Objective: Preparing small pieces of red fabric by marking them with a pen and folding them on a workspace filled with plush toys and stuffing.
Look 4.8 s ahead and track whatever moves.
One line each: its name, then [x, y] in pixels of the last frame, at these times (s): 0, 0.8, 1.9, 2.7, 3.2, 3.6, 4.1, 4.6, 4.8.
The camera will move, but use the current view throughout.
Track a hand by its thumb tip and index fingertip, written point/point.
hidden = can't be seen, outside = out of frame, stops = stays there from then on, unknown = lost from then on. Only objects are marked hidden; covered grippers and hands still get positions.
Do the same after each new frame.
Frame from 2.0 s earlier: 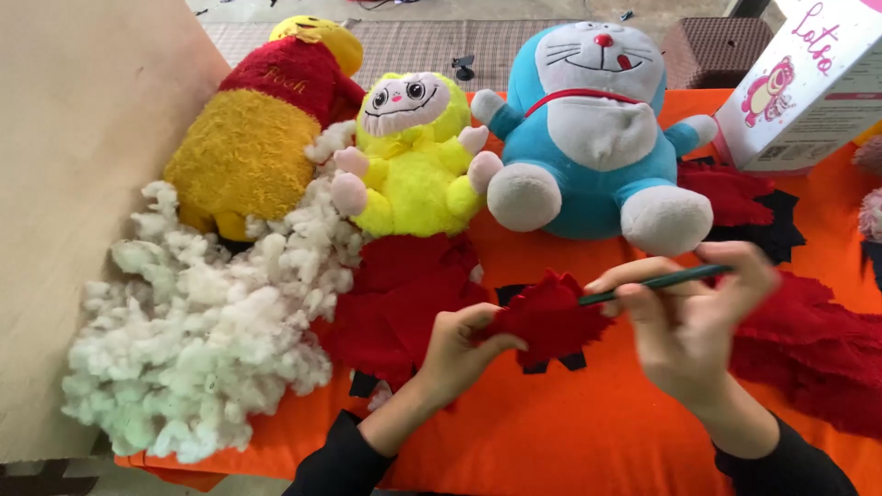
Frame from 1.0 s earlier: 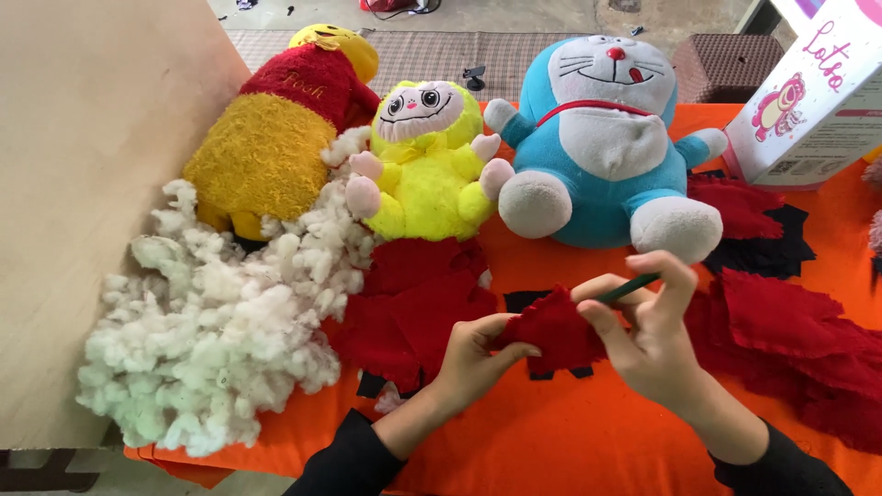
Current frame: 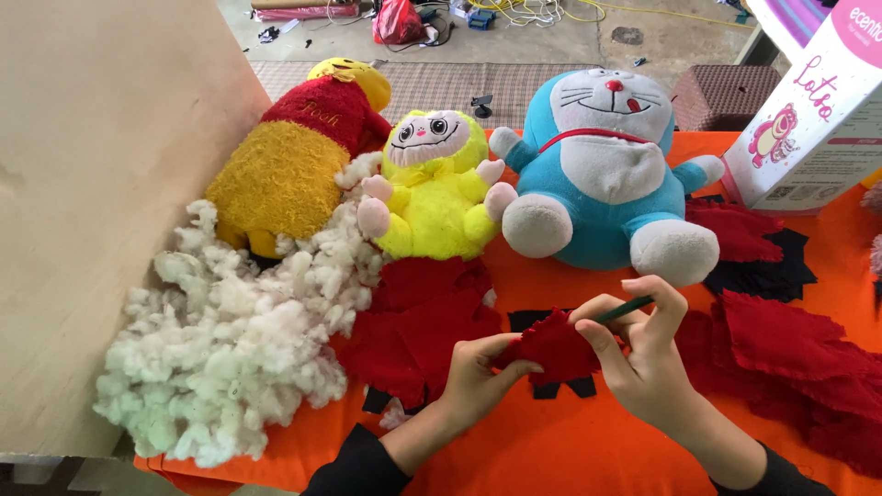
red stitched fabric pouch: [554, 347] [437, 289] [537, 350] [539, 349] [538, 361] [547, 372] stops
dark green pencil: [617, 311] [585, 377] hidden hidden hidden hidden hidden hidden hidden
left hand: [537, 370]/[539, 340] [441, 308]/[405, 293] [538, 367]/[537, 333] [537, 373]/[541, 357] [534, 384]/[540, 369] [542, 397]/[549, 356] [538, 388]/[539, 355] stops
right hand: [582, 331]/[623, 294] [565, 376]/[541, 291] [546, 362]/[564, 360] [562, 381]/[554, 338] [549, 394]/[547, 367] [572, 394]/[565, 381] [558, 392]/[566, 373] stops

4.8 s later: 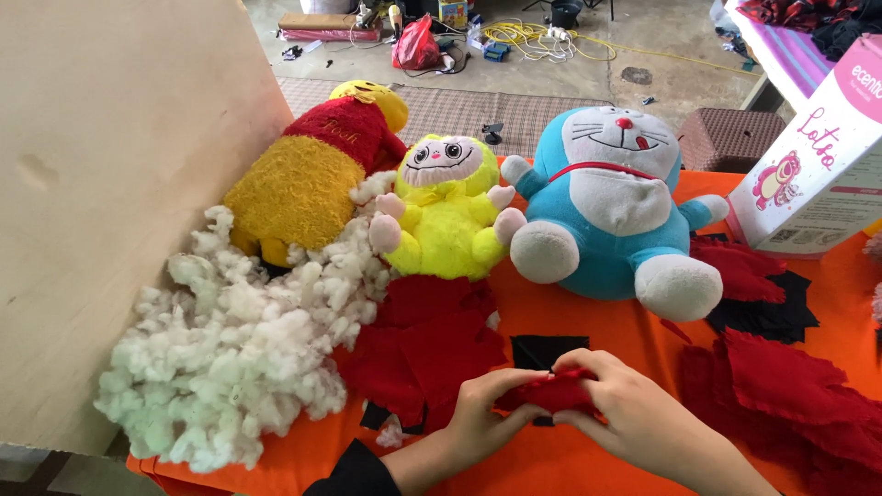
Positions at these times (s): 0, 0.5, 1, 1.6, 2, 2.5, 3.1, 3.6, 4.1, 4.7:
left hand: [542, 411]/[544, 373] [545, 414]/[547, 397] [557, 428]/[549, 383] [551, 427]/[551, 406] [544, 412]/[551, 400] [544, 413]/[558, 387] [545, 420]/[550, 408] [539, 409]/[545, 375] [553, 419]/[545, 380] [536, 403]/[537, 377]
right hand: [565, 418]/[563, 398] [566, 415]/[565, 371] [577, 409]/[569, 383] [585, 428]/[574, 413] [572, 418]/[564, 374] [574, 415]/[563, 396] [562, 427]/[565, 402] [547, 429]/[545, 386] [569, 403]/[569, 393] [575, 424]/[563, 382]

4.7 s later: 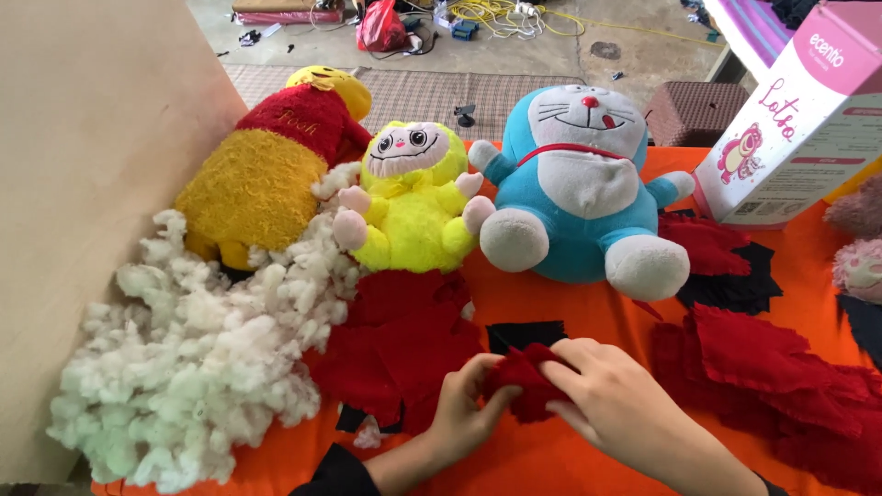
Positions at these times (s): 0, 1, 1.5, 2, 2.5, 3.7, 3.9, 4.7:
red stitched fabric pouch: [528, 382] [519, 367] [505, 355] [508, 375] [508, 373] [511, 360] stops
left hand: [515, 391]/[514, 365] [511, 378]/[508, 360] [496, 368]/[497, 335] [508, 385]/[503, 359] [514, 388]/[513, 367] [509, 383]/[506, 365] [510, 383]/[507, 355] [516, 391]/[508, 340]
right hand: [554, 409]/[540, 368] [559, 387]/[557, 360] [533, 376]/[532, 353] [541, 384]/[538, 351] [526, 394]/[533, 361] [533, 386]/[533, 350] [529, 389]/[523, 362] [536, 380]/[530, 353]

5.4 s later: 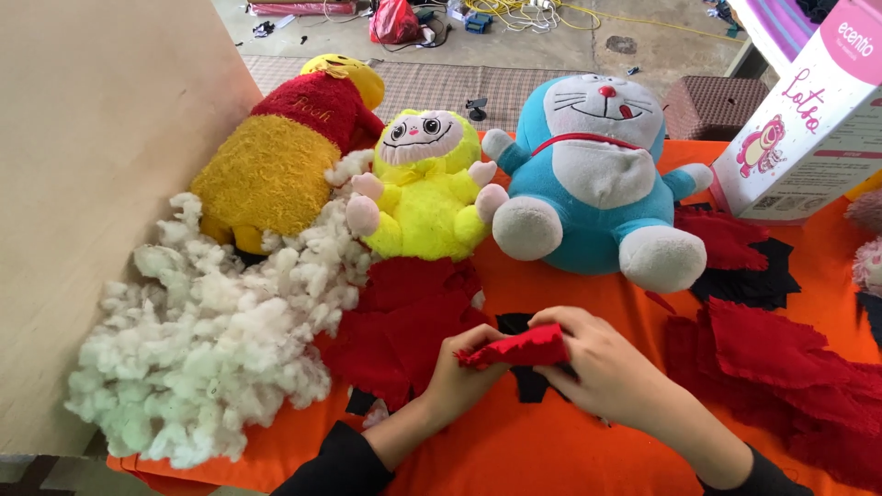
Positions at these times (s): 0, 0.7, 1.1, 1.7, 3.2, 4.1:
left hand: [514, 362]/[512, 351] [523, 371]/[510, 361] [528, 407]/[535, 349] [518, 381]/[525, 349] [521, 376]/[517, 334] [523, 377]/[519, 348]
right hand: [542, 373]/[534, 342] [534, 371]/[536, 323] [552, 373]/[545, 349] [528, 383]/[526, 368] [542, 377]/[531, 359] [545, 387]/[544, 364]

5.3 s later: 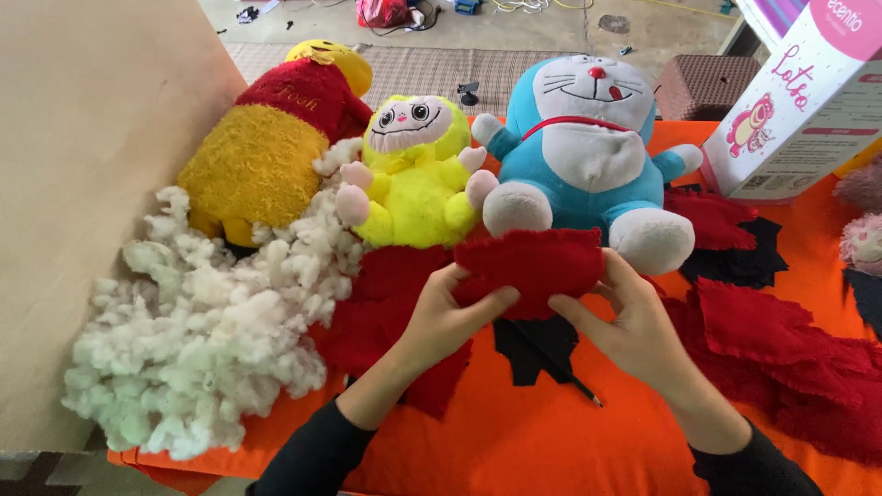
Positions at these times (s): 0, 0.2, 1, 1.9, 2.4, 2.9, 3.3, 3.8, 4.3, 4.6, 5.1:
red stitched fabric pouch: [531, 271] [549, 302] [550, 314] [565, 322] [567, 331] [560, 327] [503, 270] [543, 303] [554, 309] stops
left hand: [520, 291]/[512, 286] [531, 349]/[537, 309] [510, 309]/[515, 307] [543, 335]/[557, 323] [547, 342]/[576, 301] [537, 339]/[564, 299] [505, 278]/[524, 235] [534, 294]/[556, 258] [541, 311]/[566, 267] [549, 345]/[566, 274] [530, 313]/[562, 276]
right hand: [552, 306]/[555, 263] [561, 318]/[562, 291] [584, 360]/[599, 339] [586, 352]/[591, 352] [590, 353]/[592, 332] [580, 353]/[582, 321] [644, 316]/[698, 243] [571, 335]/[564, 315] [590, 306]/[601, 307] [589, 319]/[592, 313] [598, 309]/[593, 310]

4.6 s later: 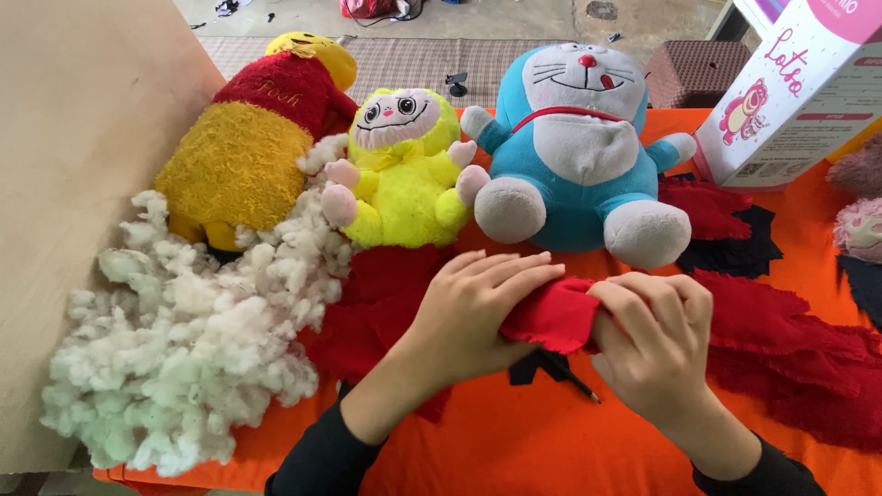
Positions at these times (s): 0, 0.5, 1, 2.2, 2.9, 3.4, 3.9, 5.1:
red stitched fabric pouch: [549, 313] [547, 308] [546, 311] [473, 222] [566, 298] [539, 278] [528, 277] [534, 290]
left hand: [542, 339]/[559, 267] [522, 307]/[554, 268] [524, 324]/[550, 274] [472, 235]/[473, 211] [565, 309]/[561, 293] [508, 261]/[543, 244] [521, 275]/[513, 259] [526, 282]/[551, 269]
right hand: [582, 311]/[585, 306] [591, 302]/[586, 302] [582, 319]/[577, 317] [601, 305]/[684, 230] [596, 293]/[601, 294] [576, 310]/[570, 304] [571, 315]/[584, 327] [575, 299]/[581, 294]

